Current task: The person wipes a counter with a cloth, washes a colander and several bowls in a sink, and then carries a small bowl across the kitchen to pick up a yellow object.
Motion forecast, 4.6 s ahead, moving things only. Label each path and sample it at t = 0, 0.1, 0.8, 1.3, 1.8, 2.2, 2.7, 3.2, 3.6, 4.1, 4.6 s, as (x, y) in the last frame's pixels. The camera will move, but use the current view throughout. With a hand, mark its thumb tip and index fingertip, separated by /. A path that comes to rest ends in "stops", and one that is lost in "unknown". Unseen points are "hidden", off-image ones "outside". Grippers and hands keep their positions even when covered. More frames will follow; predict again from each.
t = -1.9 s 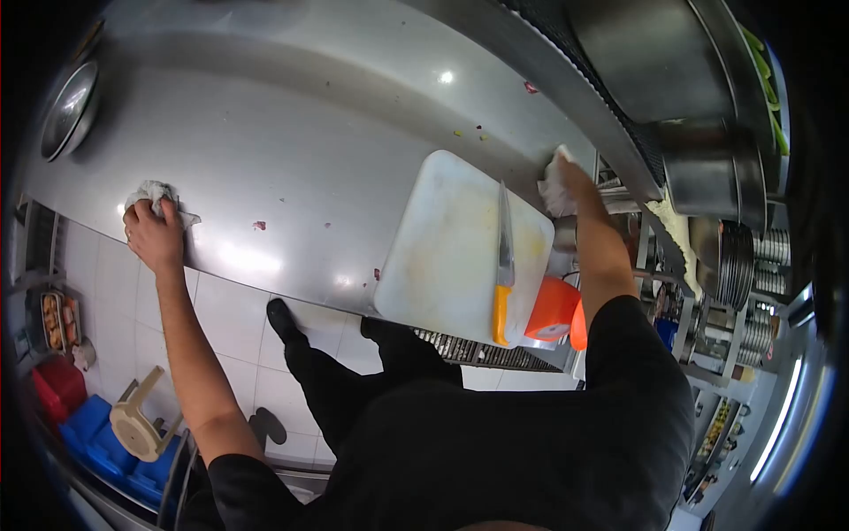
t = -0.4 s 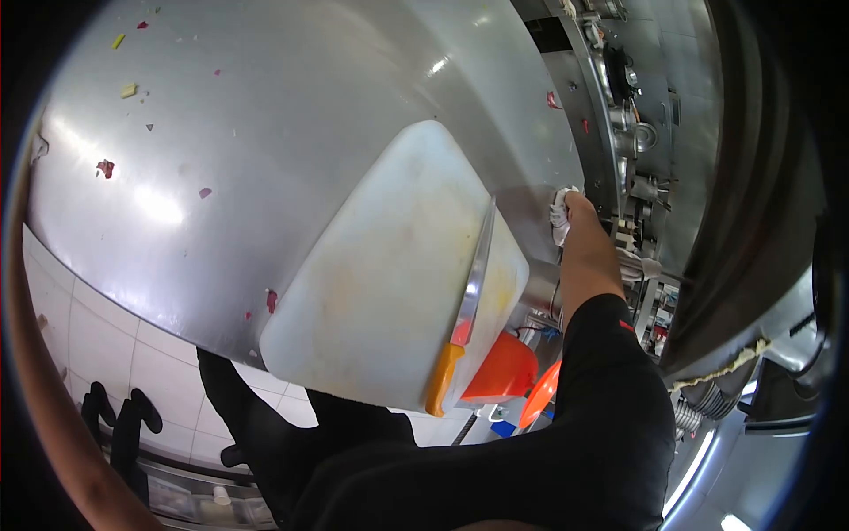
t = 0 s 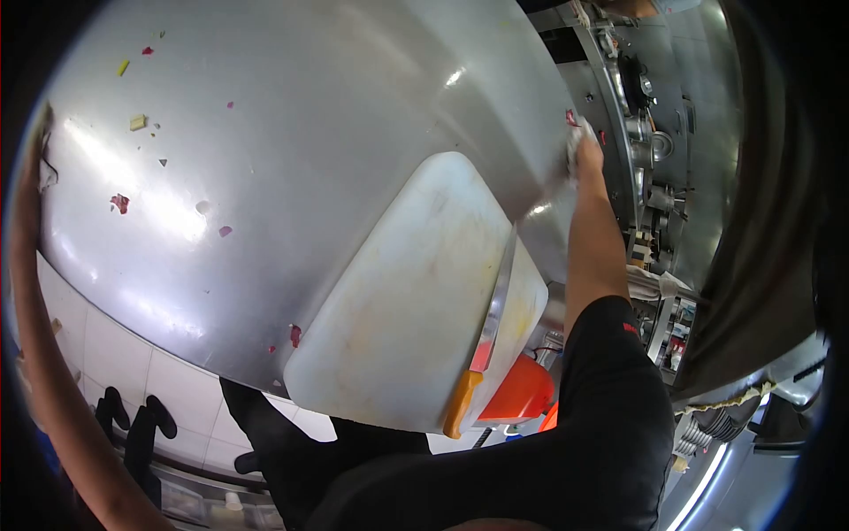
white wiping cloth: (577, 143) (542, 57) (620, 134) (522, 63) outside (144, 10) outside (37, 346) (346, 24) (155, 413) (203, 312)
right hand: (576, 142)/(578, 143) (544, 67)/(550, 63) (611, 159)/(618, 144) (528, 53)/(537, 55) outside (154, 20)/outside outside (56, 346)/(29, 310) (368, 17)/outside (175, 408)/(137, 378) (217, 355)/(204, 306)

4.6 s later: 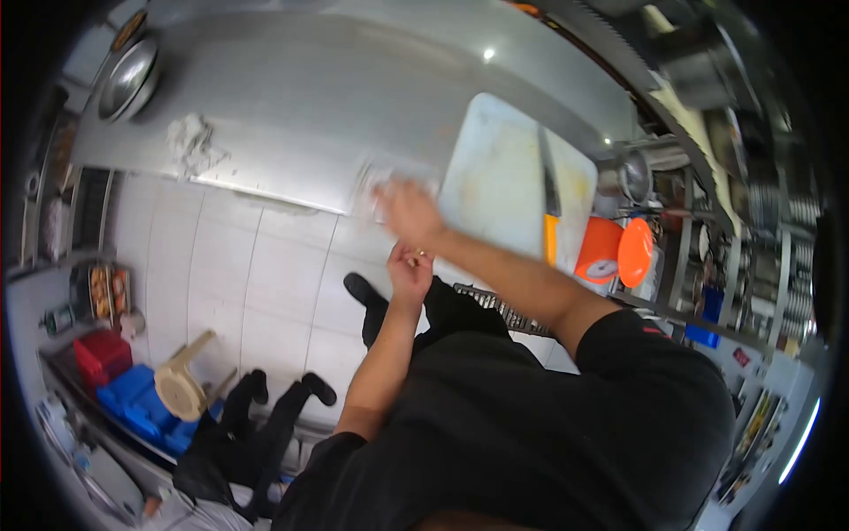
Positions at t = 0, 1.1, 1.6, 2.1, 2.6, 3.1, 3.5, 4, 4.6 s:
white wiping cloth: (381, 189) (246, 150) (176, 127) (246, 68) (407, 42) (278, 4) (189, 25) (200, 63) (195, 192)
crumpled off-white cloth: (194, 143) (194, 143) (180, 131) (269, 72) hidden hidden hidden hidden hidden
left hand: (405, 242)/(412, 234) (190, 236)/(206, 244) (179, 254)/(184, 267) (155, 239)/(158, 253) (197, 213)/(199, 224) (208, 214)/(212, 218) (183, 208)/(185, 206) (206, 195)/(209, 187) (219, 210)/(231, 200)
right hand: (390, 211)/(381, 185) (263, 133)/(258, 109) (166, 140)/(168, 105) (242, 54)/(258, 56) (398, 49)/(422, 30) (281, 6)/outside (190, 30)/(187, 18) (203, 63)/(206, 45) (205, 205)/(187, 187)

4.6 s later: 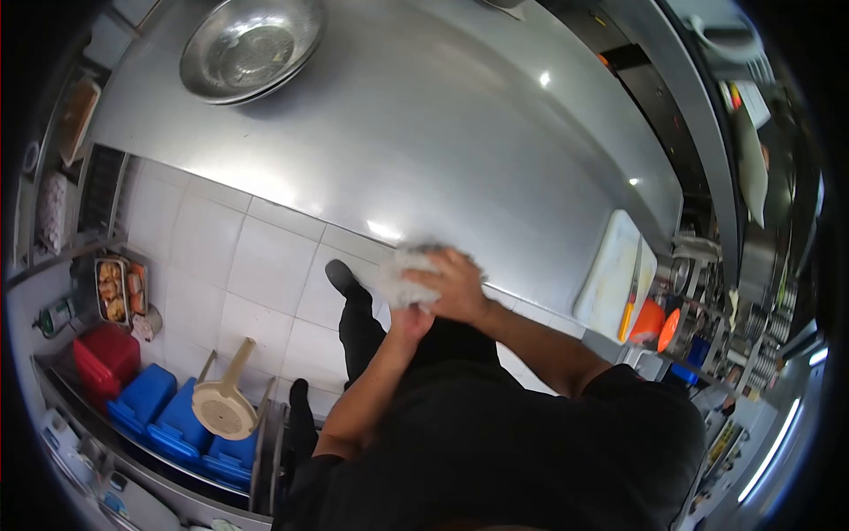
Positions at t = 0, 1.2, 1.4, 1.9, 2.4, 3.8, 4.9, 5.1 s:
white wiping cloth: (414, 273) (572, 247) (592, 232) (437, 39) (140, 15) (369, 214) (490, 156) (563, 226)
perforated steel colander: (252, 48) (252, 48) (252, 48) (231, 72) (78, 226) (69, 156) (135, 75) (165, 53)
steel mixing bowl: (265, 93) hidden hidden hidden hidden (96, 174) (170, 101) (206, 72)
left hand: (402, 277)/(417, 268) (238, 218)/(253, 260) (195, 102)/(197, 153) (178, 113)/(188, 126) (81, 276)/(86, 283) (65, 201)/(61, 214) (114, 136)/(108, 154) (133, 110)/(128, 126)
right hand: (424, 289)/(408, 267) (531, 251)/(552, 229) (574, 236)/(596, 232) (463, 70)/(496, 75) (177, 45)/(181, 24) (392, 226)/(430, 213) (450, 193)/(478, 164) (535, 231)/(568, 223)

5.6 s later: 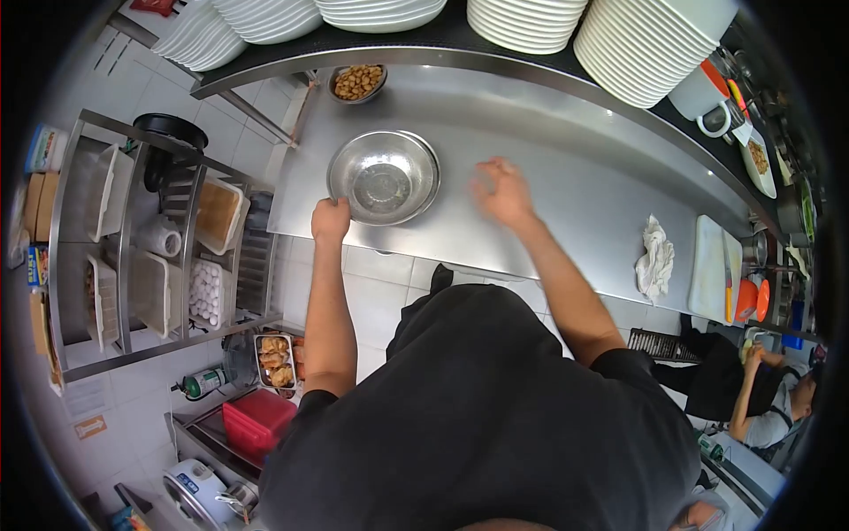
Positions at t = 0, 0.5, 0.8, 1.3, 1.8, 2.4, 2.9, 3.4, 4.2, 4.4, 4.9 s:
white wiping cloth: (654, 260) (665, 251) (675, 256) (627, 255) (632, 235) (698, 238) (734, 235) (665, 259) (678, 247) (685, 244) (678, 240)
perforated steel colander: (381, 178) (473, 168) (587, 208) (637, 237) (625, 236) (569, 157) (654, 238) (618, 215) (573, 204) (574, 204) (561, 199)
steel mixing bowl: hidden hidden hidden hidden hidden (586, 174) (661, 259) (634, 247) (595, 233) (593, 222) (593, 222)
steel mixing bowl: (430, 166) (426, 175) (422, 181) stops
left hand: (343, 199)/(338, 210) (388, 179)/(380, 199) (497, 195)/(480, 206) (554, 206)/(535, 210) (544, 201)/(523, 204) (485, 182)/(479, 190) (544, 234)/(540, 244) (518, 211)/(511, 228) (483, 206)/(479, 229) (485, 208)/(474, 232) (471, 193)/(458, 215)
right hand: (489, 182)/(497, 165) (648, 254)/(670, 241) (664, 248)/(674, 241) (571, 242)/(565, 222) (579, 218)/(570, 206) (646, 211)/(644, 200) (651, 188)/(643, 172) (616, 207)/(596, 206) (657, 222)/(644, 216) stops

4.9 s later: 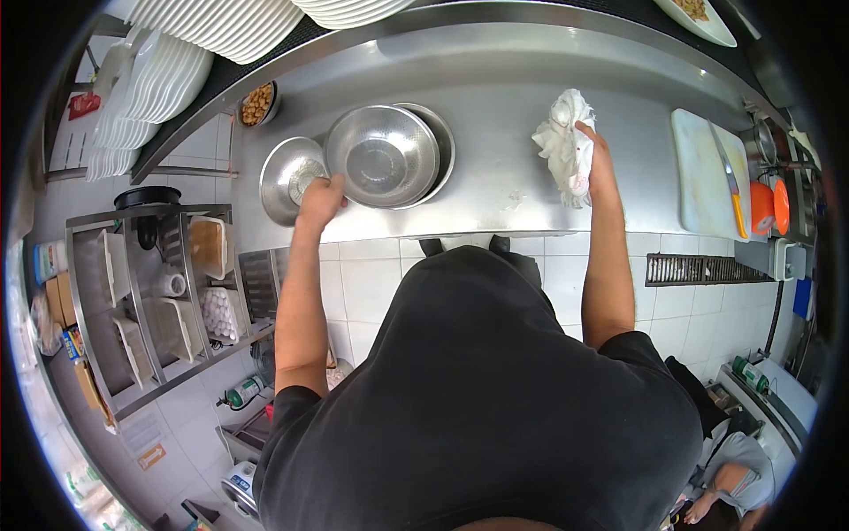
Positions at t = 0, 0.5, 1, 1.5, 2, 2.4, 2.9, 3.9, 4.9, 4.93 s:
white wiping cloth: (566, 145) (571, 146) (540, 121) (411, 129) (437, 124) (468, 156) (567, 148) (516, 182) (508, 178) (486, 176)
perforated steel colander: (381, 157) (268, 175) (283, 181) stops
steel mixing bowl: (439, 155) (439, 155) (439, 155) (430, 136) (438, 136) (421, 113) (339, 132) (308, 195) (296, 209) (296, 209)
left hand: (340, 176)/(341, 199) (269, 212)/(276, 223) (358, 199)/(367, 229) (401, 161)/(404, 169) (395, 142)/(387, 153) (377, 133)/(368, 146) (310, 176)/(316, 182) (287, 234)/(288, 234) (279, 250)/(283, 248) (278, 250)/(282, 249)
right hand: (579, 124)/(568, 123) (582, 122)/(569, 122) (542, 99)/(534, 98) (424, 144)/(410, 115) (458, 130)/(435, 119) (484, 156)/(469, 148) (565, 152)/(583, 134) (505, 191)/(514, 169) (462, 189)/(500, 156) (439, 191)/(471, 156)

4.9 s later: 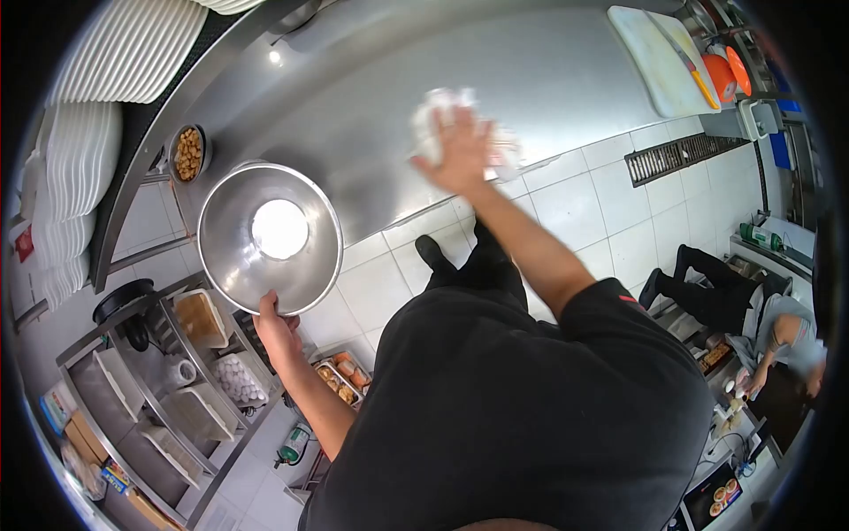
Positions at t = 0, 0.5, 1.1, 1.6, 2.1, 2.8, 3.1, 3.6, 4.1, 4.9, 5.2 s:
white wiping cloth: (458, 127) (432, 176) (580, 78) (575, 84) (575, 84) (575, 84) (568, 65) (484, 54) (330, 190) (294, 227) (263, 196)
perforated steel colander: (245, 217) (245, 217) (245, 217) (245, 217) (218, 206) (242, 226) (252, 194) (362, 133) (319, 156) (245, 193) (221, 207)
steel mixing bowl: (271, 239) (289, 188) (297, 62) stops
steel mixing bowl: hidden hidden hidden hidden (219, 266) (231, 222) stops
left hand: (270, 291)/(274, 289) (285, 237)/(287, 250) (294, 73)/(307, 83) (228, 222)/(247, 237) (238, 249)/(254, 269) (222, 262)/(227, 270) (264, 246)/(265, 254) (330, 169)/(336, 191) (287, 191)/(293, 205) (230, 227)/(238, 237) (215, 249)/(229, 253)
right hand: (416, 159)/(436, 111) (417, 210)/(400, 178) (541, 62)/(555, 32) (283, 176)/(289, 150) (247, 140)/(255, 124) (440, 43)/(462, 26) (551, 74)/(584, 54) (476, 43)/(483, 35) (331, 198)/(311, 174) (291, 233)/(284, 214) (259, 203)/(257, 183)

